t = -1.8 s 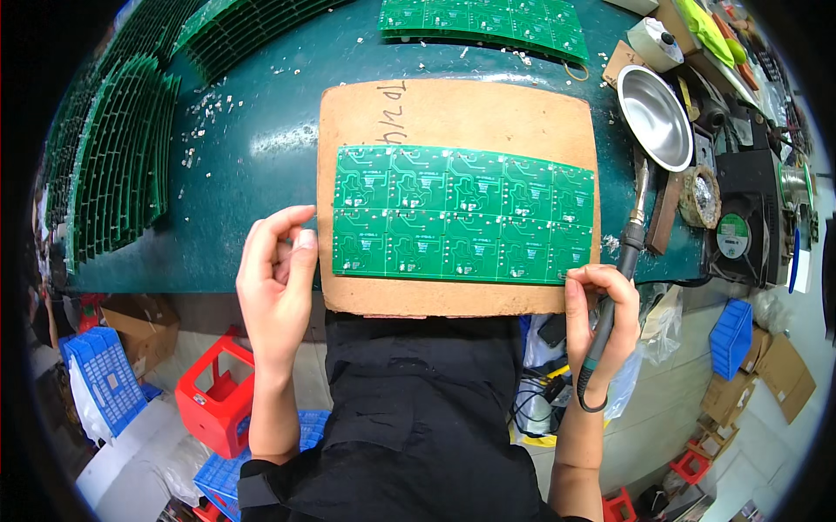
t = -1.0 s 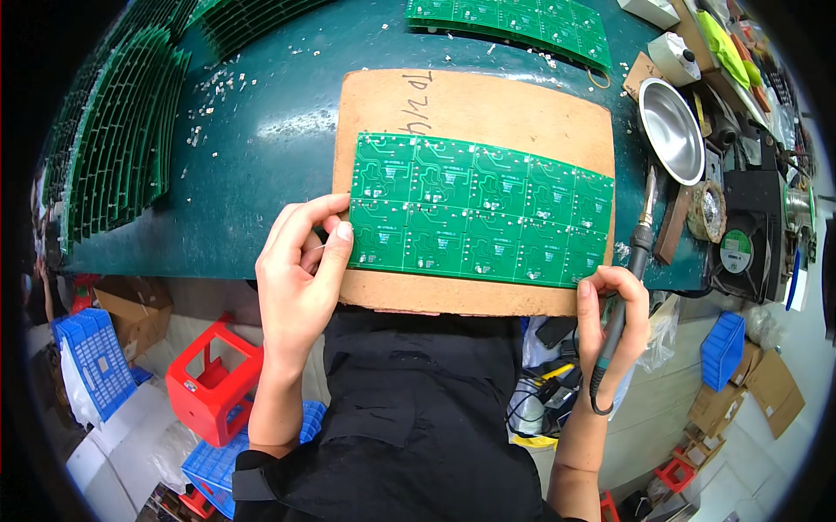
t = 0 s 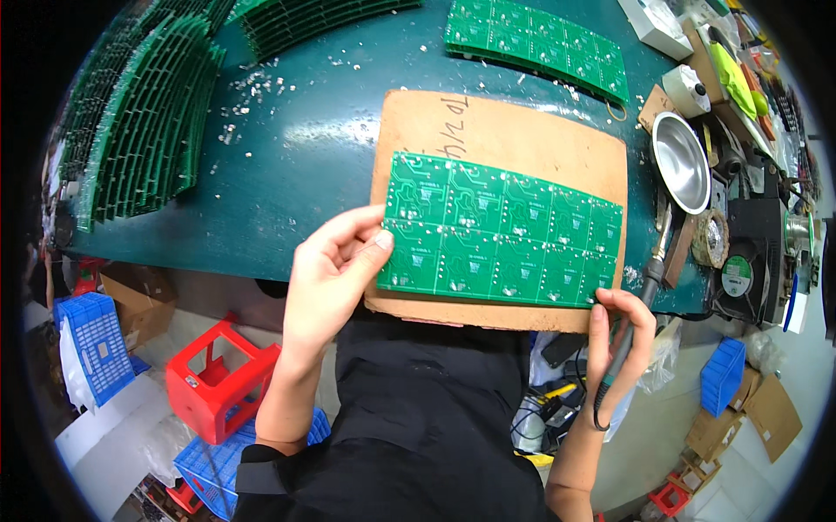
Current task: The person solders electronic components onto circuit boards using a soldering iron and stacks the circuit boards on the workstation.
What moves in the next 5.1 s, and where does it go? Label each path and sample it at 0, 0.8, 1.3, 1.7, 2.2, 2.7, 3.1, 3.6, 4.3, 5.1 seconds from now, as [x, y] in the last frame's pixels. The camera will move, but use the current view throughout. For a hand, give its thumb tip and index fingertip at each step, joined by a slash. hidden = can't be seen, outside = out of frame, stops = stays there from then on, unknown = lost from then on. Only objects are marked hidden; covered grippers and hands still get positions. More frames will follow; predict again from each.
soldering iron: [650, 281] [643, 298] [693, 294] [743, 289] [684, 225] [680, 244] [650, 225] [622, 208] [614, 233] [686, 254]
cardboard pad with red foam backing: [503, 209] [501, 210] [610, 205] [514, 197] [471, 201] [457, 178] [524, 243] [498, 207] stops
green circuit board panel: [503, 232] [456, 177] [323, 57] [330, 140] [386, 152] [475, 178] [566, 215] [498, 216] [499, 226] [499, 226]
thin solder wire: hidden hidden hidden hidden hidden hidden hidden hidden [429, 184] [326, 64]
left hand: [389, 236]/[392, 208] [318, 187]/[330, 166] [201, 149]/[213, 126] [285, 176]/[297, 147] [323, 241]/[341, 214] [293, 221]/[327, 189] [380, 171]/[407, 148] [355, 213]/[392, 205] [409, 191]/[419, 169] [283, 54]/[260, 39]
right hand: [598, 306]/[613, 295] [568, 329]/[610, 323] [723, 273]/[710, 263] [723, 245]/[727, 272] [646, 210]/[669, 219] [639, 215]/[666, 212] [263, 108]/[275, 76] [611, 258]/[618, 249] [566, 296]/[578, 282] [676, 303]/[691, 256]

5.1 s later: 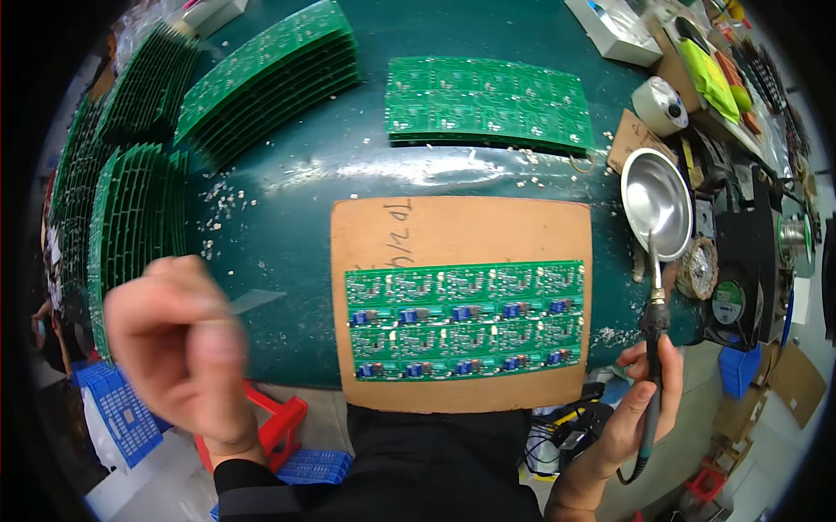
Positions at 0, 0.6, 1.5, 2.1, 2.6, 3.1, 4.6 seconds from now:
soldering iron: [654, 333] [614, 345] [679, 352] [605, 391] [608, 395] [572, 403] [533, 404]
thin solder wire: [255, 301] [553, 271] [554, 300] [554, 318] [528, 324] [500, 330] [454, 329]
left hand: [218, 315]/[194, 291] [527, 280]/[535, 266] [523, 288]/[535, 276] [525, 324]/[538, 321] [527, 328]/[542, 323] [474, 336]/[486, 328] [427, 342]/[430, 335]
right hand: [639, 386]/[661, 332] [623, 366]/[617, 341] [678, 383]/[689, 364] [613, 403]/[615, 385] [619, 411]/[621, 391] [578, 419]/[586, 399] [537, 422]/[548, 402]

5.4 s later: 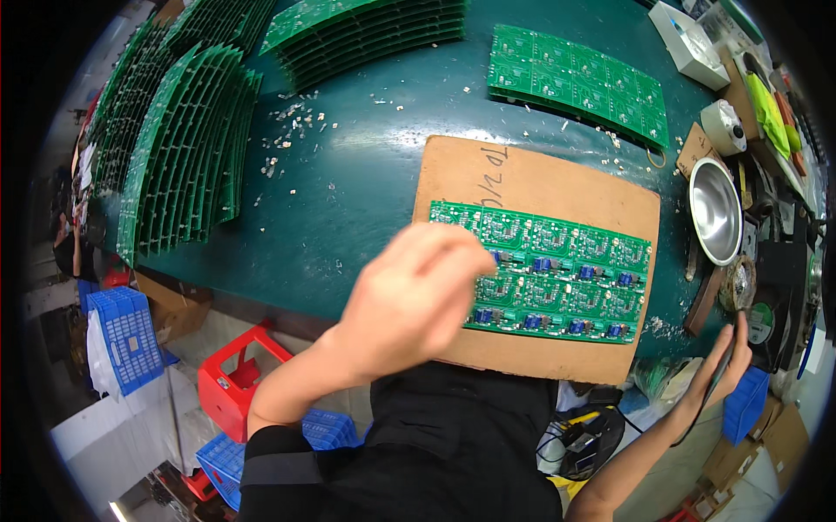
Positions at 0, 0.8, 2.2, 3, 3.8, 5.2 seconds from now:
soldering iron: [726, 352] [688, 366] [669, 328] [738, 338] [714, 294] [653, 265]
cardboard pad with red foam backing: [538, 257] [538, 257] [532, 253] [617, 306] [541, 246] [525, 260]
green circuit board panel: [539, 273] [535, 296] [150, 142] stops
green circuit board panel: [581, 82] [581, 82] [581, 82] [582, 75] hidden [522, 270]
left hand: [462, 271]/[480, 264] [427, 321]/[428, 265] [169, 331]/[145, 330] [505, 51]/[504, 58] [390, 230]/[410, 218] [397, 254]/[414, 259]
right hand: [732, 329]/[744, 315] [664, 344]/[688, 327] [597, 366]/[635, 344] [711, 346]/[703, 333] [705, 277]/[709, 299] [632, 305]/[644, 300]

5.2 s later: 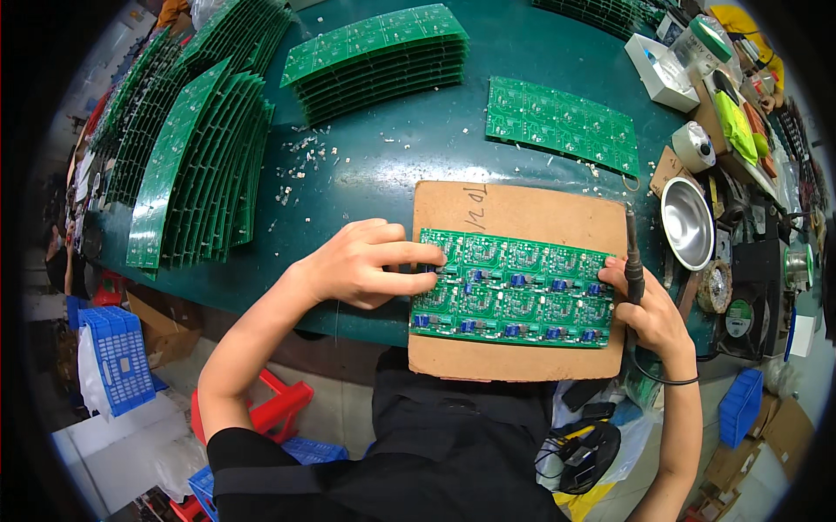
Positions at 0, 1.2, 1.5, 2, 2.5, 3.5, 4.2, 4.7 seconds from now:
soldering iron: [634, 277] [482, 312] [478, 311] [532, 317] [526, 317] [608, 322] [599, 320] [634, 322]
thin solder wire: hidden [432, 240] [433, 240] [469, 240] [477, 242] hidden [554, 253] [590, 253]
left hand: [407, 278]/[423, 282] [417, 246]/[416, 237] [419, 245]/[418, 237] [446, 249]/[449, 236] [460, 250]/[463, 240] [494, 241]/[502, 228] [531, 260]/[540, 249] [568, 262]/[576, 248]
right hand: [617, 315]/[627, 308] [483, 335]/[486, 295] [479, 336]/[482, 299] [539, 341]/[541, 306] [528, 343]/[533, 308] [615, 347]/[613, 318] [606, 340]/[602, 317] [645, 344]/[640, 318]

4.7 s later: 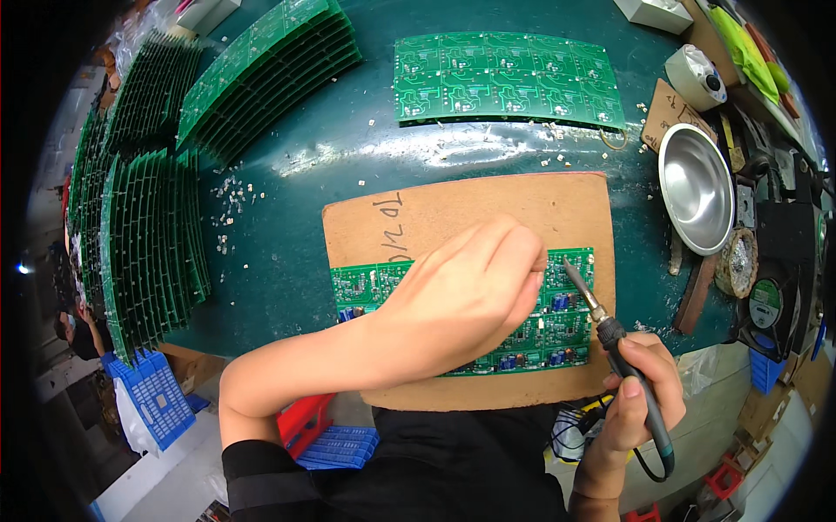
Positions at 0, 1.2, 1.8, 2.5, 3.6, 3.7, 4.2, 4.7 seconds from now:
soldering iron: [617, 348] [629, 334] [702, 370] [418, 406] [461, 408] [459, 409] [517, 415] [548, 418]
thin solder wire: [551, 261] hidden hidden [356, 323] hidden hidden [449, 326] hidden
left hand: [522, 274]/[528, 260] [545, 254]/[542, 244] [498, 270]/[497, 247] [342, 327]/[336, 327] [390, 333]/[387, 328] [389, 334]/[388, 330] [426, 333]/[425, 326] [425, 333]/[428, 327]
right hand: [627, 382]/[627, 340] [644, 358]/[642, 318] [705, 346]/[721, 323] [425, 429]/[422, 405] [466, 433]/[471, 407] [465, 434]/[470, 407] [525, 439]/[530, 413] [549, 449]/[561, 419]

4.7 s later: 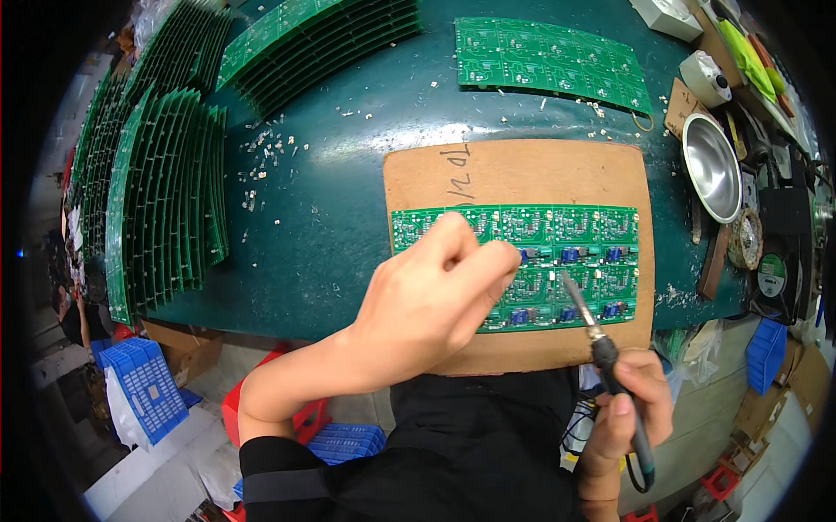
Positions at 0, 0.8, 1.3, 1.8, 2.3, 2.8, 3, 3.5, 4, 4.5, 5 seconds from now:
soldering iron: [610, 365] [645, 361] [650, 348] [733, 334] [716, 331] [723, 291] [705, 298] [645, 307] [781, 381] [773, 382] [731, 297]
cardboard pad with red foam backing: [522, 256] [522, 256] [522, 256] [522, 256] [522, 256] [522, 256] [522, 256] [525, 250] [614, 348] [662, 270] [533, 283]
green circuit board panel: [520, 269] [520, 269] [520, 269] [520, 269] [495, 205] [116, 186] [119, 179] [118, 200] stops
green circuit board panel: [555, 61] [555, 61] [555, 61] [555, 61] [555, 61] [555, 61] [555, 61] [555, 61] [551, 56] [505, 72] hidden
left hand: [488, 282]/[498, 271] [536, 281]/[543, 264] [581, 276]/[592, 267] [570, 279]/[584, 271] [358, 309]/[332, 322] [110, 204]/[107, 205] [129, 196]/[114, 209] [419, 73]/[406, 79] [472, 52]/[457, 68] [396, 112]/[394, 123] [394, 295]/[404, 263]
right hand: [615, 395]/[621, 366] [653, 388]/[656, 363] [660, 370]/[658, 347] [742, 313]/[753, 294] [707, 316]/[705, 298] [685, 307]/[682, 285] [684, 309]/[676, 289] [592, 365]/[624, 324] [738, 441]/[753, 399] [776, 341]/[775, 354] [708, 250]/[713, 273]

